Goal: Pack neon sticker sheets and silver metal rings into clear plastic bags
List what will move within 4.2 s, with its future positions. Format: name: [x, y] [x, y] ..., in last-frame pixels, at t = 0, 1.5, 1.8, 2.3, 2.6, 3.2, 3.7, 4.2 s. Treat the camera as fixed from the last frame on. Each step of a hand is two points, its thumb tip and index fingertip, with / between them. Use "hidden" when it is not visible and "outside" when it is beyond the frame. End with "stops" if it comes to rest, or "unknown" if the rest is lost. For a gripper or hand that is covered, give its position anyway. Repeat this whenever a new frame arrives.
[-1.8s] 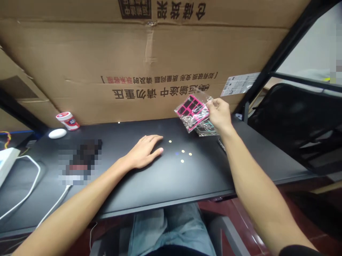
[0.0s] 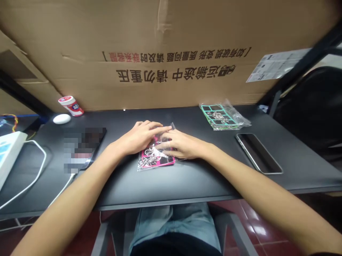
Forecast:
left hand: [154, 137]/[169, 129] [158, 133]/[161, 134] stops
right hand: [164, 154]/[155, 151] [167, 146]/[164, 147] [159, 156]/[146, 153] [165, 147]/[168, 148] [172, 146]/[165, 141] [184, 147]/[182, 143] [186, 127]/[186, 125] [168, 144]/[163, 142]

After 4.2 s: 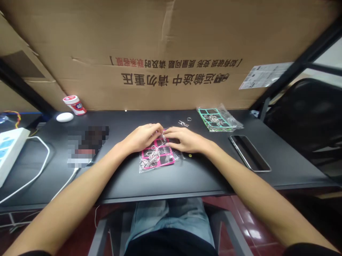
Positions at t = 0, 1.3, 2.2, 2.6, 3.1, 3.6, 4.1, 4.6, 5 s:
bunch of silver metal rings: [150, 158] [149, 158] [149, 158] [143, 158] [157, 148] [155, 156] [159, 147] [162, 144] [166, 140]
right hand: [167, 143]/[163, 142] [161, 152]/[153, 150] [176, 129]/[173, 130] [158, 163]/[146, 159] [164, 147]/[162, 150] [161, 159]/[148, 156] [161, 152]/[156, 154] [172, 145]/[166, 143] [170, 136]/[169, 137]

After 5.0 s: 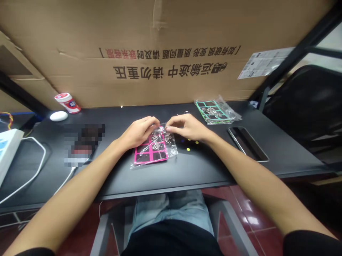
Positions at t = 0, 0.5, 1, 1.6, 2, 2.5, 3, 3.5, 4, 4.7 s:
bunch of silver metal rings: [162, 135] [171, 125] [182, 117] stops
right hand: [167, 131]/[166, 132] [178, 109]/[174, 113] [185, 106]/[183, 108] [162, 137]/[158, 137] [168, 127]/[167, 130] [176, 123]/[171, 123] [166, 140]/[167, 141] [183, 116]/[183, 118] [159, 142]/[155, 142] [182, 117]/[177, 117]

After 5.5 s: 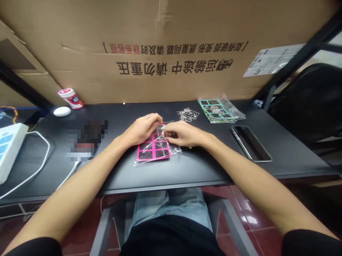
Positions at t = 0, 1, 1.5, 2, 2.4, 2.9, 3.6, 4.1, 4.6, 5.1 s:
neon pink sticker sheet: [154, 145] [157, 143] [155, 145] [158, 143] [156, 143] [157, 134] [168, 102] [170, 110] [164, 115] [164, 113]
clear plastic bag: [158, 144] [160, 143] [159, 144] [161, 143] [160, 143] [158, 132] [164, 102] [141, 113] [135, 112] [133, 112]
left hand: [158, 124]/[161, 125] [158, 124]/[161, 124] [158, 124]/[162, 125] [158, 124]/[161, 125] [158, 123]/[161, 124] [149, 113]/[152, 111] [149, 107]/[147, 107] [141, 114]/[142, 108] [142, 118]/[143, 113] [144, 116]/[143, 102]
right hand: [168, 139]/[166, 141] [171, 133]/[167, 133] [174, 127]/[171, 125] [171, 132]/[170, 131] [180, 112]/[181, 109] [164, 130]/[166, 127] [178, 106]/[183, 111] [173, 116]/[179, 112] [170, 122]/[172, 122] [209, 100]/[221, 95]

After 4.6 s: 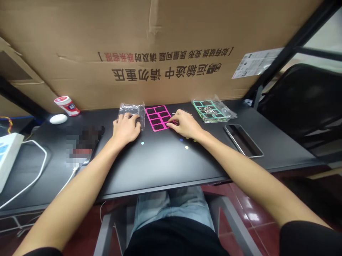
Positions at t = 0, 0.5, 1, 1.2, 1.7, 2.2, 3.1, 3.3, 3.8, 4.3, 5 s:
neon teal sticker sheet: [208, 110] [208, 110] [208, 110] [208, 108] [209, 107] [197, 111] [156, 125] [157, 134] [158, 140] [159, 144] [160, 151]
clear plastic bag: [213, 110] [213, 110] [212, 109] [212, 106] [213, 105] [199, 110] [157, 123] [157, 134] [160, 141] [161, 144] [162, 150]
bunch of silver metal rings: [209, 111] [210, 111] [211, 112] [211, 111] [209, 112] [200, 117] [159, 140] [156, 149] [158, 154] [156, 157] [155, 159]
left hand: [139, 122]/[140, 117] [141, 120]/[139, 107] [141, 121]/[138, 104] [141, 120]/[139, 104] [143, 120]/[140, 105] [143, 120]/[141, 106] [142, 106]/[150, 109] [154, 121]/[154, 115] [154, 124]/[155, 119] [154, 126]/[158, 122] [161, 132]/[164, 134]
right hand: [167, 125]/[168, 124] [202, 102]/[213, 96] [222, 109]/[227, 107] [225, 106]/[228, 105] [228, 104]/[229, 103] unknown

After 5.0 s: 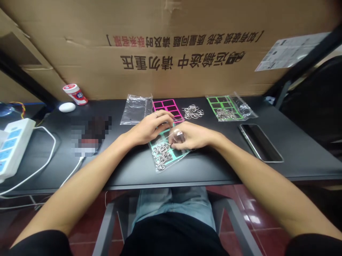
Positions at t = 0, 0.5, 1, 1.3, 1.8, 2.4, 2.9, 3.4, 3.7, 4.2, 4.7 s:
bunch of silver metal rings: [162, 155] [166, 149] [165, 149] [165, 149] [165, 149] [163, 150] [162, 149] [168, 140] [178, 138] [182, 133] [179, 137]
right hand: [174, 148]/[171, 147] [173, 142]/[173, 139] [179, 139]/[179, 136] [177, 135]/[182, 131] [179, 135]/[181, 132] [192, 107]/[193, 108] [175, 145]/[170, 141] [174, 135]/[175, 138] [178, 130]/[175, 129] [180, 121]/[177, 120] [181, 136]/[174, 133]

